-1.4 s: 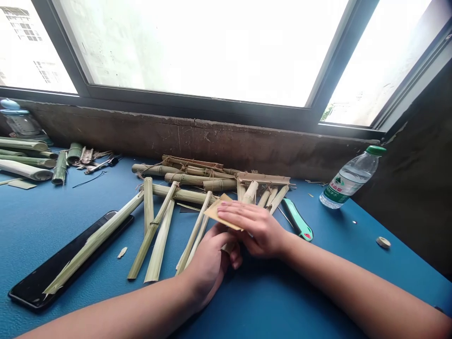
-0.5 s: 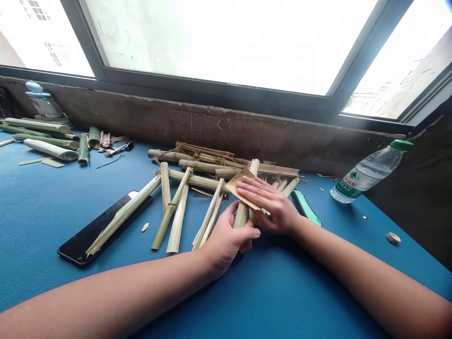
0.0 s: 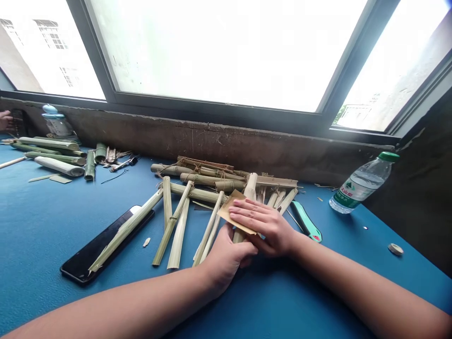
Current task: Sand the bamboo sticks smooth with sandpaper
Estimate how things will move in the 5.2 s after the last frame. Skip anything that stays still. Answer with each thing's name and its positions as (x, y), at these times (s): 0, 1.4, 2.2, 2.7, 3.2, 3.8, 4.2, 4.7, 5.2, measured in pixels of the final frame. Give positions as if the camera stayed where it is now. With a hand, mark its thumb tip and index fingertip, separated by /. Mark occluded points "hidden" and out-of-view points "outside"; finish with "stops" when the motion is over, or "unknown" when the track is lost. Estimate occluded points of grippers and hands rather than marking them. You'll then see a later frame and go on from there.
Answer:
sandpaper piece, tan back and black grit: (237, 212) (242, 206) (246, 197) (234, 214) (247, 195) (275, 175) (274, 174) (248, 202) (258, 185)
left hand: (263, 247)/(250, 224) (263, 247)/(254, 226) (261, 244)/(251, 222) (250, 243)/(244, 231) (251, 225)/(249, 230) (263, 227)/(249, 221) (261, 228)/(246, 218) (251, 217)/(249, 225) (257, 222)/(255, 228)
right hand: (252, 228)/(235, 209) (252, 224)/(236, 209) (254, 215)/(239, 199) (251, 229)/(234, 212) (258, 212)/(242, 196) (282, 185)/(272, 169) (279, 187)/(272, 169) (262, 217)/(248, 204) (268, 199)/(255, 185)

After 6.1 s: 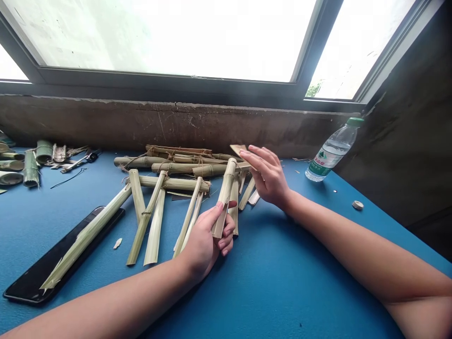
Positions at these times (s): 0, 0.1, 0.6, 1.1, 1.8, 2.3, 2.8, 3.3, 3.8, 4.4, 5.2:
pale split bamboo stick: (225, 198) (225, 200) (224, 199) (226, 194) (227, 198) (229, 193) (231, 195) (232, 191) (228, 198) (232, 198) (227, 194)
sandpaper piece, tan back and black grit: (242, 153) (236, 166) (219, 188) (220, 189) (226, 181) (214, 201) (219, 189) (215, 191) (229, 187) (218, 198) (241, 167)
left hand: (223, 200)/(238, 206) (223, 201)/(239, 210) (218, 201)/(223, 234) (236, 222)/(231, 215) (247, 217)/(236, 206) (247, 225)/(232, 218) (249, 231)/(230, 223) (243, 227)/(230, 217) (237, 213)/(230, 197) (240, 218)/(224, 222) (226, 198)/(230, 210)
right hand: (253, 169)/(241, 154) (248, 178)/(233, 164) (232, 207)/(212, 194) (232, 209)/(213, 193) (236, 198)/(216, 187) (229, 216)/(209, 204) (229, 211)/(209, 202) (228, 211)/(208, 206) (242, 194)/(221, 184) (231, 212)/(211, 211) (253, 177)/(235, 165)

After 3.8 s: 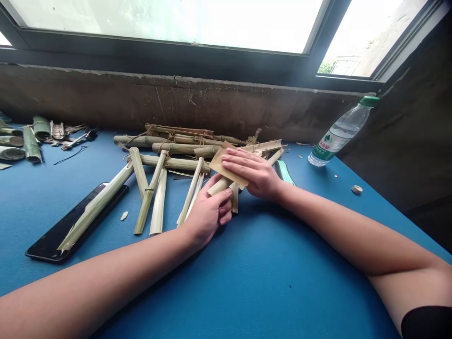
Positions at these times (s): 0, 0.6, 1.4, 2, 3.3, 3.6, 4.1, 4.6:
pale split bamboo stick: (228, 176) (233, 176) (227, 172) (228, 172) (232, 168) (229, 167) (233, 167) (233, 168)
sandpaper piece, tan back and black grit: (230, 165) (219, 176) (243, 146) (230, 158) (221, 167) (227, 156) (251, 136) (238, 151)
left hand: (237, 190)/(230, 176) (240, 196)/(224, 199) (227, 175)/(230, 188) (211, 172)/(233, 185) (209, 172)/(231, 181) (207, 173)/(232, 179) (219, 176)/(236, 178) (230, 178)/(238, 189)
right hand: (242, 173)/(222, 161) (231, 190)/(211, 188) (254, 156)/(236, 143) (242, 172)/(221, 160) (238, 173)/(218, 157) (240, 171)/(220, 155) (263, 149)/(248, 130) (245, 167)/(228, 154)

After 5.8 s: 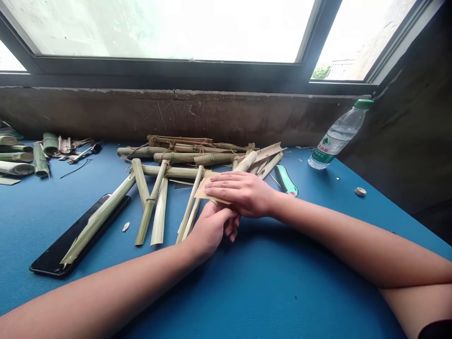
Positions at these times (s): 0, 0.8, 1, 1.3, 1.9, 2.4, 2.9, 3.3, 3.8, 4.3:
sandpaper piece, tan back and black grit: (213, 186) (218, 189) (220, 177) (215, 184) (213, 186) (213, 186) (215, 187) (214, 188) (228, 171) (239, 159)
left hand: (238, 212)/(235, 222) (235, 220)/(230, 223) (235, 218)/(231, 218) (237, 215)/(228, 223) (238, 214)/(228, 221) (239, 215)/(227, 221) (238, 214)/(228, 219) (237, 213)/(230, 219) (237, 208)/(240, 194) (216, 184)/(235, 185)
right hand: (227, 199)/(208, 193) (224, 199)/(212, 189) (233, 189)/(215, 184) (224, 200)/(210, 189) (221, 204)/(209, 192) (222, 202)/(209, 193) (222, 201)/(210, 192) (221, 203)/(210, 191) (236, 186)/(221, 177) (248, 170)/(234, 162)

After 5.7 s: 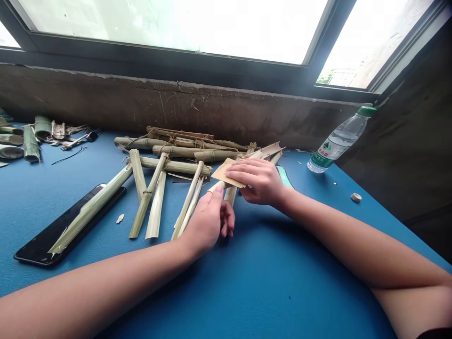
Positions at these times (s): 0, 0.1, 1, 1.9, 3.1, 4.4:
pale split bamboo stick: (230, 176) (233, 175) (248, 190) (246, 185) (245, 181) (244, 178)
sandpaper piece, tan back and black grit: (229, 173) (221, 178) (292, 126) (245, 194) (255, 178) (272, 169)
left hand: (227, 186)/(235, 212) (229, 187)/(233, 221) (247, 226)/(227, 238) (236, 214)/(228, 232) (240, 195)/(239, 222) (230, 188)/(232, 221)
right hand: (238, 184)/(223, 180) (235, 189)/(219, 185) (302, 131)/(284, 124) (265, 210)/(243, 192) (269, 201)/(250, 179) (278, 182)/(272, 163)

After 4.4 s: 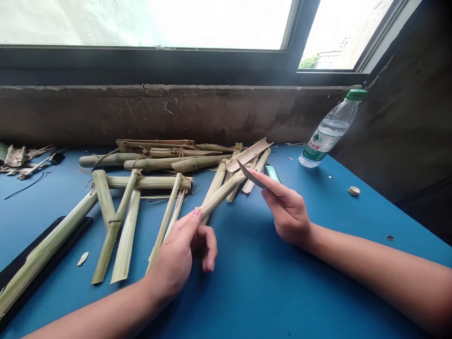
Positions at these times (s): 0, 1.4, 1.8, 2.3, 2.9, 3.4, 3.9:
sandpaper piece, tan back and black grit: (254, 178) (249, 183) (248, 180) (250, 180) (250, 180) (254, 177) (246, 185)
left hand: (207, 208)/(211, 251) (204, 208)/(206, 248) (203, 207)/(208, 245) (211, 212)/(214, 239) (224, 222)/(219, 244) (218, 217)/(214, 247) (220, 218)/(216, 245)
right hand: (264, 192)/(253, 171) (253, 190)/(253, 190) (248, 187)/(250, 195) (245, 193)/(253, 210) (249, 194)/(250, 208) (255, 193)/(245, 177) (248, 203)/(245, 215)

